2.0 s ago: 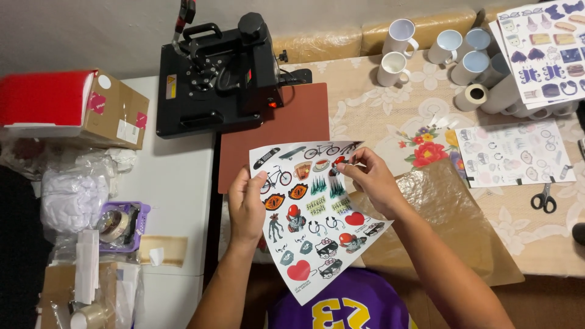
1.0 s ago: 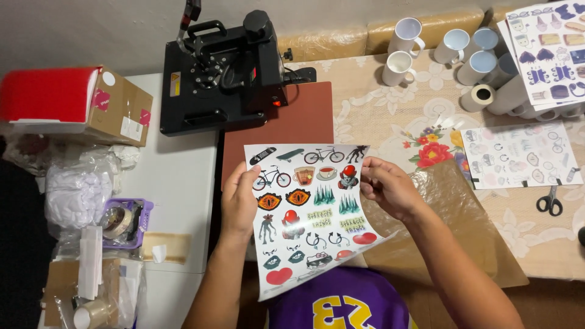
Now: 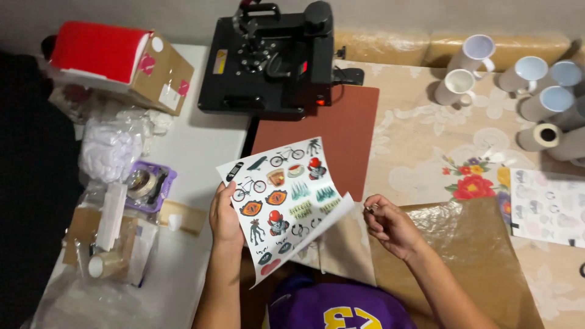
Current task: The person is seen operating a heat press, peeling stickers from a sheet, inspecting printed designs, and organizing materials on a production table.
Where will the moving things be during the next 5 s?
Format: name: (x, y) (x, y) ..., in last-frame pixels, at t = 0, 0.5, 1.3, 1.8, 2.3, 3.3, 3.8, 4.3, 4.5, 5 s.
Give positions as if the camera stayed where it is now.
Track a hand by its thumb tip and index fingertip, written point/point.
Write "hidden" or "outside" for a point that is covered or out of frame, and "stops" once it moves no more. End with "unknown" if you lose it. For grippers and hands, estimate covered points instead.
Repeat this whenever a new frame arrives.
glossy sticker sheet with bicycles, hearts and clowns: (282, 207) (188, 178) (180, 145) (174, 142) (174, 142) (174, 142) (174, 142) (174, 142) hidden hidden
brown teflon sheet: (452, 265) (452, 265) (452, 265) (452, 265) (452, 265) (452, 265) (452, 265) (452, 265) (452, 265) (420, 255)
small scrap of dark tape: (369, 209) hidden hidden hidden (185, 187) (185, 187) (185, 187) hidden hidden hidden
left hand: (233, 185)/(238, 174) (163, 187)/(166, 186) (162, 158)/(153, 158) (185, 254)/(180, 252) (210, 271)/(211, 266) (235, 259)/(237, 255) (271, 241)/(269, 238) (364, 268)/(363, 261) (368, 276)/(366, 269) (361, 251)/(360, 261)
right hand: (374, 213)/(367, 204) (328, 210)/(325, 208) (260, 205)/(261, 209) (208, 190)/(208, 195) (199, 180)/(201, 179) (201, 191)/(201, 195) (299, 242)/(301, 246) outside outside (474, 327)/outside

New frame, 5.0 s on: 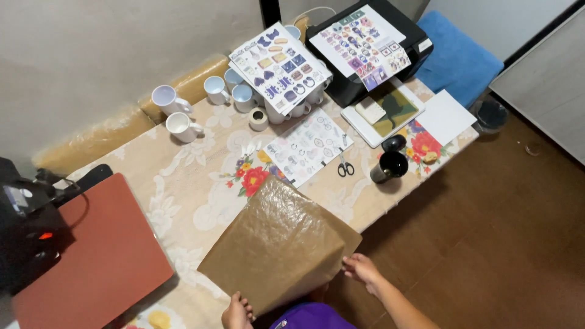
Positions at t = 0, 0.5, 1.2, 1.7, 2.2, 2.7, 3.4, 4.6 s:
brown teflon sheet: (277, 247) (259, 240) (246, 233) (247, 215) (250, 208) (258, 218) stops
left hand: (238, 290)/(244, 298) (199, 270)/(204, 285) (259, 249)/(236, 260) (278, 228)/(254, 239) (286, 218)/(261, 235) (346, 134)/(332, 135) (363, 94)/(354, 98) (353, 104)/(345, 108)
right hand: (343, 257)/(347, 260) (317, 264)/(316, 272) (405, 212)/(400, 215) (437, 154)/(426, 155) (397, 80)/(392, 84) (390, 73)/(388, 75) (389, 74)/(390, 78) (461, 119)/(472, 120)

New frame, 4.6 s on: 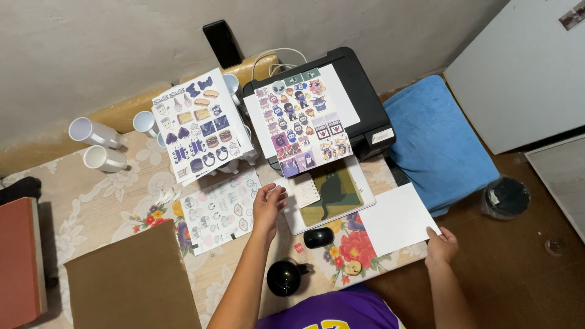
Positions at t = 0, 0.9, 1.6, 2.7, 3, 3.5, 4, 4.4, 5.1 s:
left hand: (279, 188)/(276, 186) (222, 217)/(220, 216) (193, 171)/(189, 170) (226, 175)/(225, 175) (224, 173)/(225, 174) (223, 173)/(223, 175) (224, 173)/(224, 175) (226, 171)/(225, 174) (224, 175)/(224, 179)
right hand: (424, 226)/(442, 229) (293, 202)/(293, 192) (246, 161)/(251, 158) (236, 168)/(235, 165) (237, 167)/(236, 165) (238, 165)/(237, 166) (238, 165)/(238, 165) (235, 164)/(238, 166) (235, 166)/(241, 170)

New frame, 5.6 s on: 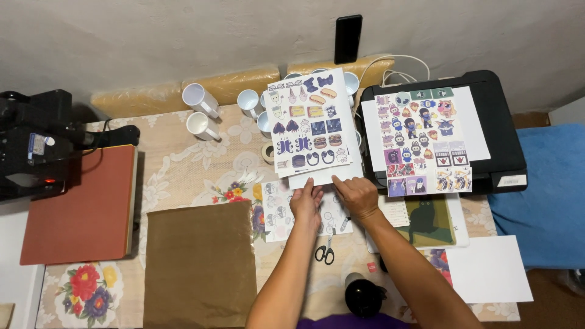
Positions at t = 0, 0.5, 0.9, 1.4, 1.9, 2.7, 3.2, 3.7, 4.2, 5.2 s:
blank glossy white sheet with watermarked back: (325, 176) (327, 192) (326, 202) (338, 227) (347, 271) (255, 232) (283, 237) (346, 218) (406, 169) (409, 140)
left hand: (311, 178)/(310, 185) (303, 205)/(302, 208) (306, 233)/(306, 233) (310, 265)/(309, 257) (296, 274)/(287, 253) (248, 271)/(249, 248) (251, 264)/(249, 247) (299, 228)/(298, 211) (362, 171)/(359, 161) (372, 136)/(366, 129)
right hand: (335, 180)/(334, 179) (341, 216)/(338, 213) (358, 220)/(367, 209) (373, 242)/(369, 241) (360, 295)/(370, 302) outside/(279, 315) (362, 280)/(365, 263) (416, 267)/(413, 251) (463, 211)/(462, 198) (453, 175)/(455, 168)

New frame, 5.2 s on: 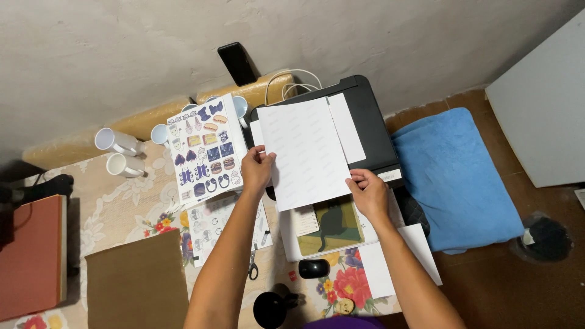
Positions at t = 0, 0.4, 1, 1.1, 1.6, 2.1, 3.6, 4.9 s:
blank glossy white sheet with watermarked back: (305, 154) (305, 152) (305, 151) (306, 151) (305, 151) (306, 153) (315, 160) (314, 162)
left hand: (272, 155)/(267, 148) (273, 153)/(267, 147) (275, 155)/(267, 148) (275, 155)/(267, 149) (273, 155)/(262, 148) (273, 179)/(265, 175) (289, 200)/(284, 198) (279, 195)/(278, 192)
right hand: (349, 181)/(351, 173) (350, 182)/(352, 173) (351, 193)/(368, 184) (349, 193)/(366, 185) (348, 189)/(354, 187) (350, 188)/(354, 186) (352, 200)/(362, 184) (355, 196)/(359, 186)

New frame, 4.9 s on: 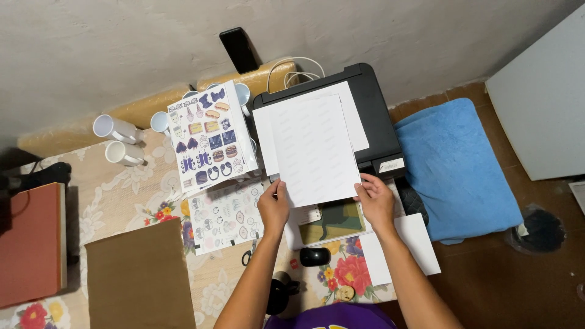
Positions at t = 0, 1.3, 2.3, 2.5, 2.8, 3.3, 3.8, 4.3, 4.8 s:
printed sheet with cartoon characters: hidden hidden hidden hidden hidden (91, 287) (84, 300) (130, 287) (115, 276)
blank glossy white sheet with watermarked back: (316, 151) (314, 160) (297, 174) (269, 187) (212, 219) (63, 279) hidden hidden hidden
left hand: (280, 184)/(279, 181) (288, 183)/(285, 181) (272, 192)/(266, 180) (242, 201)/(233, 191) (192, 223)/(188, 219) (108, 252)/(135, 246) (99, 238)/(125, 233) (107, 254)/(128, 253) (120, 260)/(131, 268)
right hand: (356, 186)/(361, 176) (345, 180)/(351, 164) (332, 188)/(333, 159) (308, 197)/(306, 168) (241, 238)/(234, 206) outside/(86, 323) outside (130, 269)/(145, 239) outside

